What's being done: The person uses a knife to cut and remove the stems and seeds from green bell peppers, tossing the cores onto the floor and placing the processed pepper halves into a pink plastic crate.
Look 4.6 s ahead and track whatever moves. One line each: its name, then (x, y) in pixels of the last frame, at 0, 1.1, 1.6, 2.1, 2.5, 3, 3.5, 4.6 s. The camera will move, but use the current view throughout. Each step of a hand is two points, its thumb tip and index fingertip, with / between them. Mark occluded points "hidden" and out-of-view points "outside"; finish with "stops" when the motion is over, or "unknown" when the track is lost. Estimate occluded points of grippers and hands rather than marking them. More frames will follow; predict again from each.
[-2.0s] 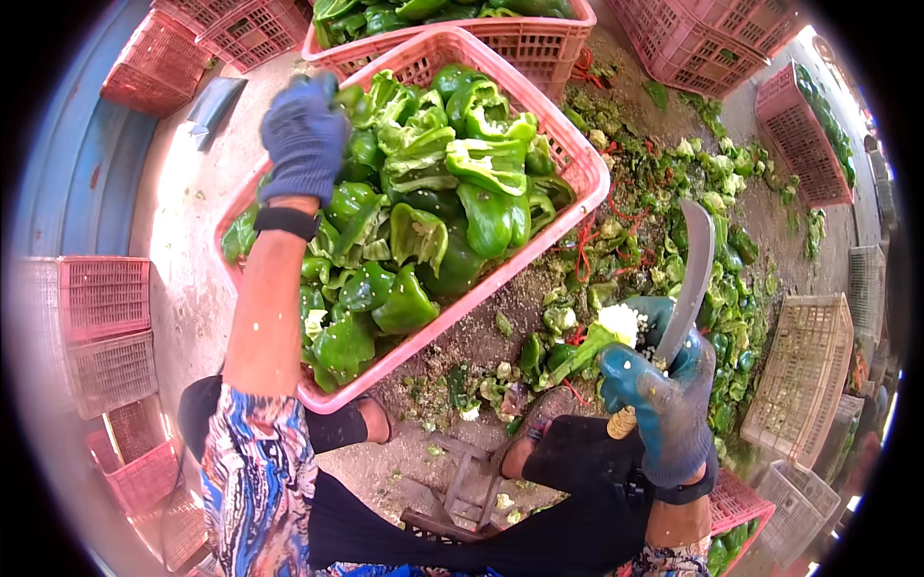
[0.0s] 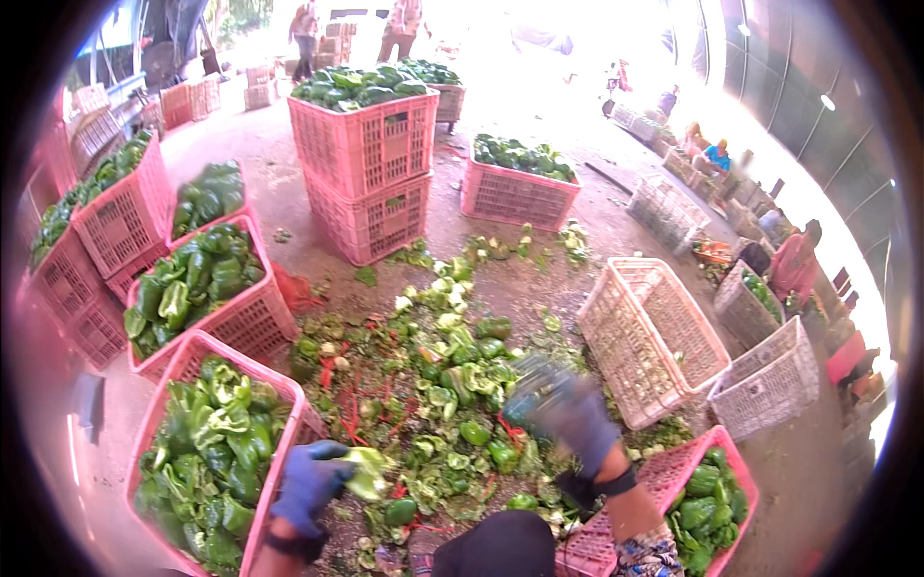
curved knife with wooden handle: hidden (373, 349) (425, 361) (525, 446) (502, 501) (481, 498) (462, 471) (485, 485)
pale green pepper slice: (364, 470) (340, 462) (184, 411) hidden hidden hidden hidden hidden
large green bell pepper: (400, 511) (400, 511) (400, 511) (400, 511) (400, 511) (412, 496) (439, 472) (450, 453)
left hand: (343, 468)/(344, 457) (317, 469)/(314, 465) (168, 407)/(165, 407) (184, 380)/(183, 360) (361, 477)/(346, 460) (404, 489)/(403, 488) (421, 457)/(421, 463) (445, 480)/(423, 446)
right hand: (507, 392)/(511, 365) (363, 399)/(357, 390) (400, 392)/(403, 372) (487, 461)/(488, 447) (490, 501)/(477, 499) (463, 508)/(460, 505) (448, 481)/(434, 476) (475, 503)/(481, 462)

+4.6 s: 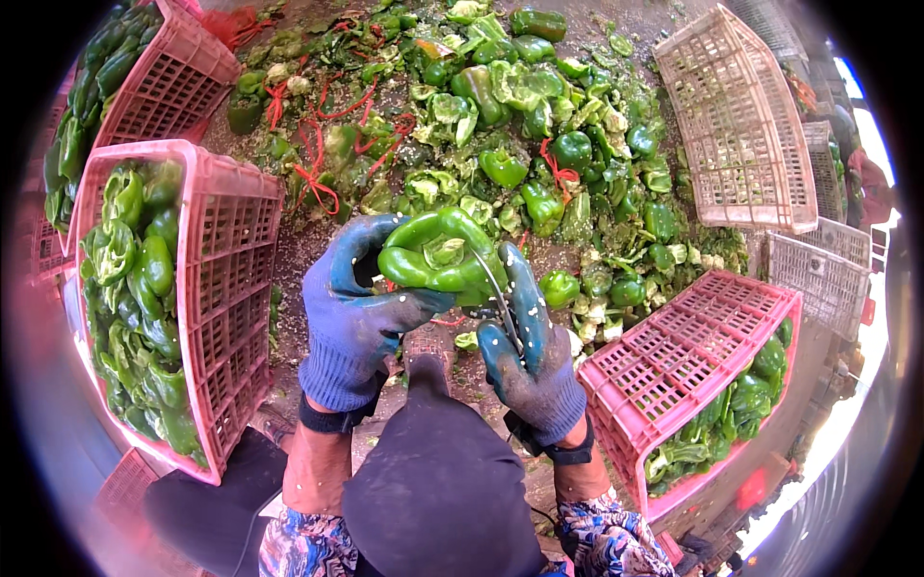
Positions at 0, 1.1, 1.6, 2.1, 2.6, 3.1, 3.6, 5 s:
curved knife with wooden handle: (501, 303) (390, 269) (181, 193) (115, 259) (64, 339) (115, 320) (108, 252) (84, 225)
large green bell pepper: (440, 255) (252, 284) (64, 329) (91, 323) (64, 414) (84, 399) (78, 350) (31, 347)
left hand: (432, 296)/(393, 226) (302, 316)/(269, 252) (127, 340)/(120, 273) (103, 347)/(88, 318) (110, 394)/(94, 334) (93, 379)/(99, 299) (103, 320)/(106, 275) (57, 322)/(51, 276)
right hand: (480, 332)/(499, 260) (389, 302)/(393, 278) (252, 263)/(238, 247) (164, 260)/(169, 245) (90, 377)/(71, 352) (144, 360)/(111, 316) (125, 329)/(130, 308) (92, 334)/(106, 288)

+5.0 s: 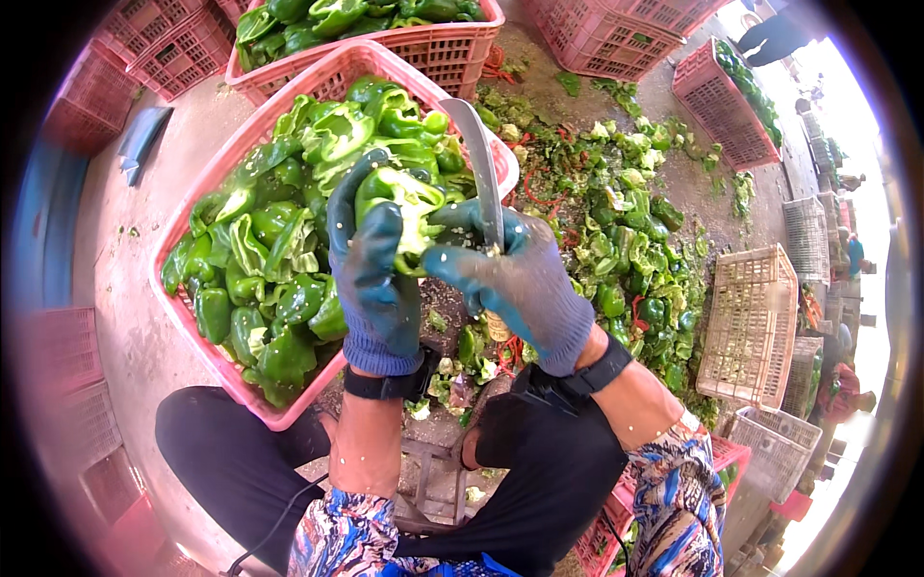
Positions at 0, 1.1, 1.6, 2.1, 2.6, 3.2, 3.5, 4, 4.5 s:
curved knife with wooden handle: (487, 195) (456, 214) (453, 204) (437, 203) (477, 219) (488, 218) (466, 219) (531, 170) (554, 182)
large green bell pepper: (399, 216) (427, 255) (448, 264) (424, 251) (438, 266) (452, 260) (440, 260) (380, 220) (312, 139)
left hand: (382, 215)/(370, 163) (401, 244)/(420, 215) (420, 246)/(428, 221) (411, 258)/(400, 221) (471, 287)/(443, 213) (480, 306)/(467, 219) (451, 270)/(453, 234) (403, 219)/(367, 185) (314, 139)/(284, 110)
right hand: (424, 262)/(427, 234) (438, 296)/(429, 251) (446, 276)/(448, 252) (426, 275)/(432, 254) (445, 282)/(447, 254) (468, 309)/(452, 272) (457, 298)/(449, 264) (476, 206)/(492, 203) (508, 219)/(517, 209)

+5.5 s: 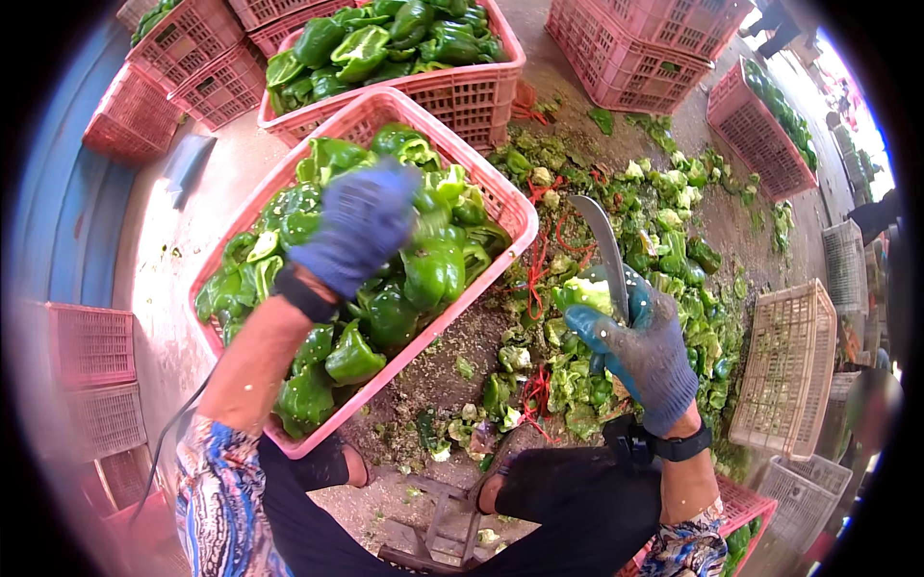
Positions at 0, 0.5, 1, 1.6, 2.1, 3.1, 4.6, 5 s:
curved knife with wooden handle: (614, 274) (645, 271) (680, 319) (730, 425) (587, 450) (606, 422) (605, 422) (599, 412)
left hand: (390, 190)/(391, 174) (354, 123)/(355, 119) (372, 236)/(383, 207) (487, 400)/(485, 381) (453, 420)/(446, 418) (553, 399)/(552, 383) (564, 393)/(560, 389) (570, 409)/(564, 411)
right hand: (563, 301)/(581, 294) (591, 313)/(600, 282) (667, 318)/(650, 329) (742, 397)/(733, 387) (564, 448)/(558, 444) (575, 428)/(571, 424) (570, 431)/(570, 414) (564, 431)/(563, 416)

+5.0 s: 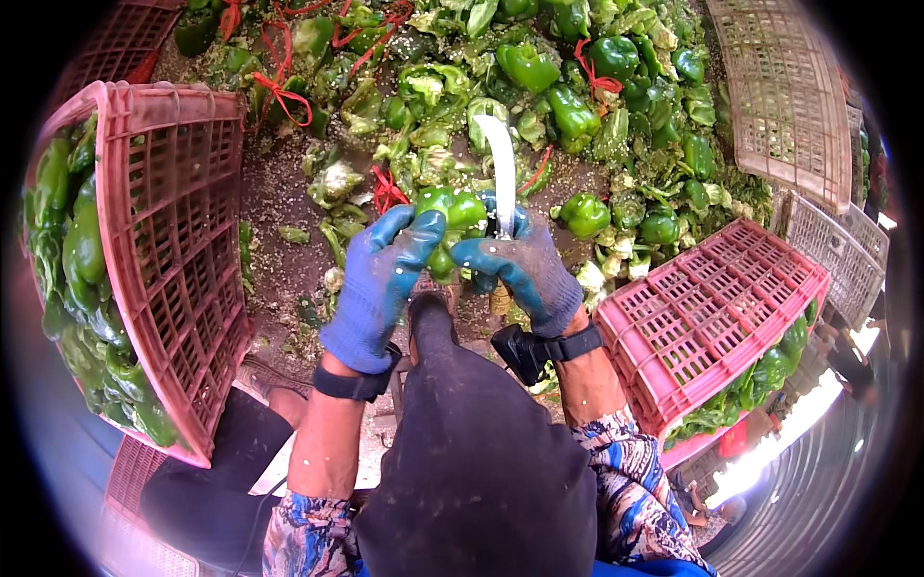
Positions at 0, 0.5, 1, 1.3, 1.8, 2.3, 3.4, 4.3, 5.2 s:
curved knife with wooden handle: (504, 190) (495, 191) (480, 157) (554, 211) (457, 206) (418, 175) hidden (477, 231) (551, 316)
small green bell pepper: (449, 224) (445, 213) (444, 210) (390, 219) (352, 262) (384, 216) (422, 227) hidden hidden
left hand: (427, 217)/(436, 217) (432, 215)/(420, 190) (434, 220)/(420, 199) (341, 211)/(365, 177) (303, 255)/(328, 178) (356, 223)/(347, 179) (360, 220)/(369, 198) unknown
right hand: (448, 252)/(450, 221) (440, 245)/(437, 229) (443, 212)/(453, 199) (486, 238)/(487, 219) (431, 291)/(397, 215) (391, 242)/(393, 227) (718, 207)/(718, 183) (448, 256)/(453, 251) (527, 328)/(529, 313)

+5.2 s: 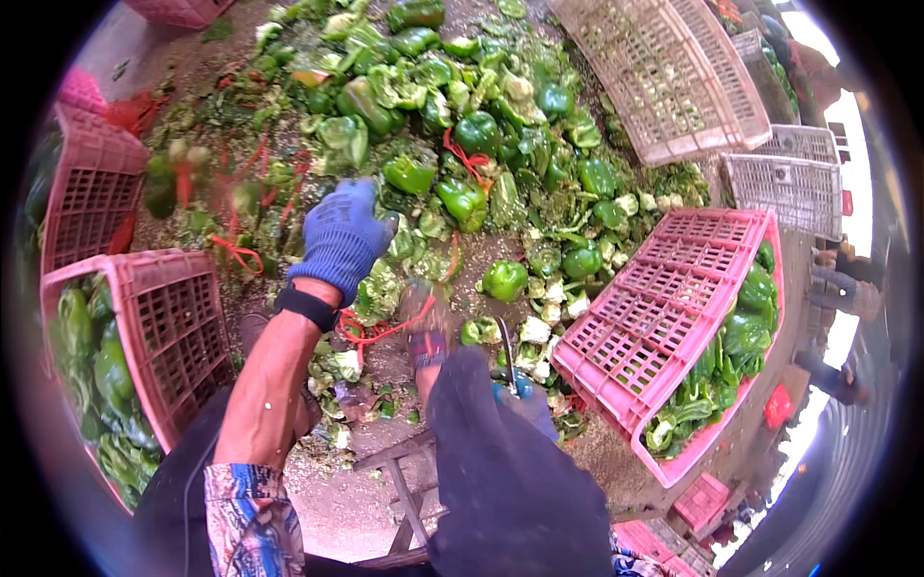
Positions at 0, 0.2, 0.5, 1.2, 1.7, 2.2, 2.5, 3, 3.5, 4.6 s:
curved knife with wooden handle: (508, 358) (490, 334) (501, 297) (451, 199) (492, 202) (458, 210) (428, 220) (486, 210) (511, 195) (641, 140)
broken green bell pepper: (409, 176) (409, 176) (408, 162) (393, 219) (384, 214) (377, 216) (385, 230) (403, 241) (398, 237) (431, 209)
left hand: (387, 206)/(363, 173) (410, 189)/(371, 153) (402, 195)/(382, 168) (384, 283)/(373, 215) (374, 280)/(369, 217) (379, 279)/(375, 215) (394, 289)/(391, 226) (395, 295)/(398, 231) (401, 282)/(403, 245) (400, 262)/(387, 215)
right hand: (489, 376)/(489, 362) (470, 363)/(471, 354) (479, 315)/(479, 306) (417, 255)/(414, 242) (455, 234)/(454, 234) (425, 260)/(439, 233) (409, 267)/(420, 254) (451, 261)/(449, 258) (500, 243)/(474, 237) (592, 164)/(587, 163)

